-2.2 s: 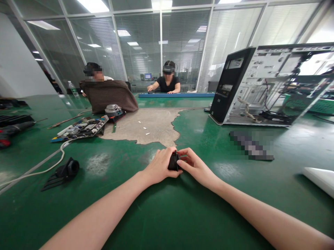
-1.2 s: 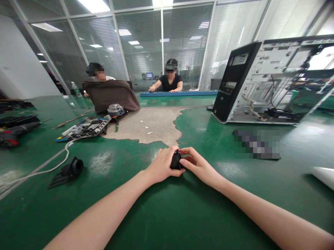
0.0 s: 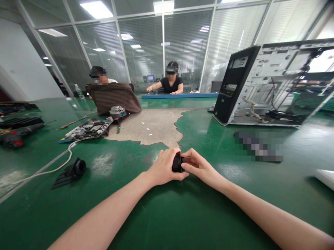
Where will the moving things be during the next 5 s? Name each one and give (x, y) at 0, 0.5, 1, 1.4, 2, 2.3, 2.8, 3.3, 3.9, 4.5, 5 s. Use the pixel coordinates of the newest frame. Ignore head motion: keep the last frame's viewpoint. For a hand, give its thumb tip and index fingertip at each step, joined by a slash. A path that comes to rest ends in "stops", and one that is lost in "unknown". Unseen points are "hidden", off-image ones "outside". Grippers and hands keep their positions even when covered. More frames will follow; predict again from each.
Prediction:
black plastic housing with threaded neck: (177, 163) (177, 163) (177, 163) (177, 163) (177, 163) (177, 163) (177, 163) (176, 163) (177, 163) (176, 163) (172, 157)
black plastic ring nut: (182, 160) (183, 161) (183, 161) (182, 160) (183, 161) (183, 164) (182, 161) (182, 161) (183, 160) (183, 162) (191, 155)
left hand: (187, 175)/(183, 155) (186, 175)/(183, 154) (185, 175)/(183, 155) (185, 174)/(183, 155) (186, 175)/(182, 154) (186, 175)/(182, 155) (185, 175)/(182, 154) (185, 175)/(182, 154) (185, 174)/(181, 154) (184, 174)/(182, 154) (183, 166)/(176, 150)
right hand: (182, 164)/(183, 159) (183, 168)/(184, 160) (184, 168)/(184, 160) (183, 163)/(183, 157) (183, 169)/(183, 159) (184, 161)/(185, 159) (183, 165)/(185, 160) (183, 162)/(183, 157) (182, 168)/(183, 158) (183, 170)/(184, 159) (188, 160)/(191, 151)

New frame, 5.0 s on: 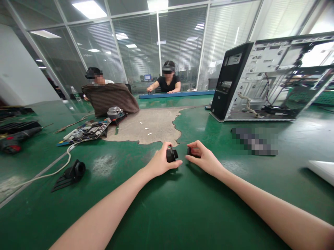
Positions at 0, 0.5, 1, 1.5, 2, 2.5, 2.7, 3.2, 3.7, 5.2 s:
black plastic housing with threaded neck: (171, 155) (177, 165) (171, 160) stops
black plastic ring nut: (189, 152) (182, 162) (177, 160) stops
left hand: (181, 163)/(174, 148) (187, 178)/(182, 155) (179, 169)/(176, 151) (178, 169)/(176, 152) (179, 170)/(177, 152) stops
right hand: (186, 157)/(189, 148) (179, 167)/(180, 158) (175, 157)/(175, 158) (177, 160)/(177, 159) (176, 162)/(177, 158) (176, 161)/(177, 157) (177, 157)/(179, 157) (178, 159)/(178, 158) (177, 163)/(179, 158) (177, 163)/(178, 158)

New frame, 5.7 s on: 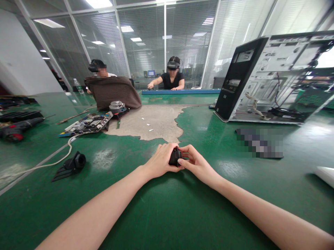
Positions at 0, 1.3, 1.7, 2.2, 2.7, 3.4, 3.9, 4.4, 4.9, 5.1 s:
left hand: (182, 168)/(180, 149) (184, 170)/(181, 148) (178, 159)/(183, 146) (178, 158)/(177, 147) (181, 164)/(180, 153) (181, 161)/(183, 148) (187, 173)/(185, 150) (182, 171)/(182, 149) stops
right hand: (179, 160)/(179, 153) (181, 159)/(182, 152) (182, 155)/(180, 149) (184, 158)/(184, 150) (185, 156)/(183, 149) (186, 159)/(183, 151) (187, 166)/(189, 155) (183, 158)/(180, 151) stops

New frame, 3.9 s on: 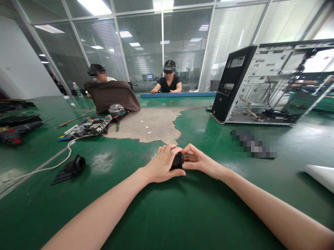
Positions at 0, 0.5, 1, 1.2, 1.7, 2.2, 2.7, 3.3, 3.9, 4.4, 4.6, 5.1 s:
black plastic housing with threaded neck: (177, 162) (173, 160) (173, 159) (173, 160) (173, 159) stops
left hand: (185, 173)/(182, 151) (180, 172)/(180, 150) (179, 170)/(180, 149) (179, 170)/(179, 149) (179, 169)/(180, 148) (179, 169)/(180, 148) (179, 169)/(179, 148) stops
right hand: (185, 166)/(186, 156) (181, 159)/(178, 152) (180, 158)/(180, 154) (180, 160)/(180, 154) (180, 158)/(179, 152) (179, 159)/(179, 153) (179, 158)/(179, 153) (179, 159)/(179, 152) (179, 159)/(178, 152) (179, 159)/(178, 151) (178, 162)/(180, 155) (181, 158)/(181, 150)

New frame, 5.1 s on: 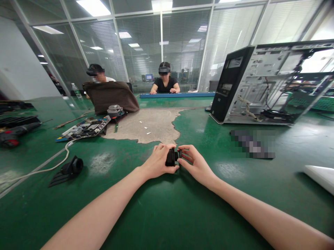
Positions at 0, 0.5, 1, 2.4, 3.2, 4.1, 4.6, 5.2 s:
left hand: (176, 167)/(177, 149) (178, 169)/(177, 149) (177, 172)/(178, 148) (180, 163)/(178, 153) (179, 176)/(176, 150) (178, 169)/(175, 150) stops
right hand: (179, 159)/(179, 151) (175, 160)/(177, 152) (177, 160)/(179, 156) (178, 163)/(178, 157) (177, 165)/(178, 158) (175, 160)/(176, 154) stops

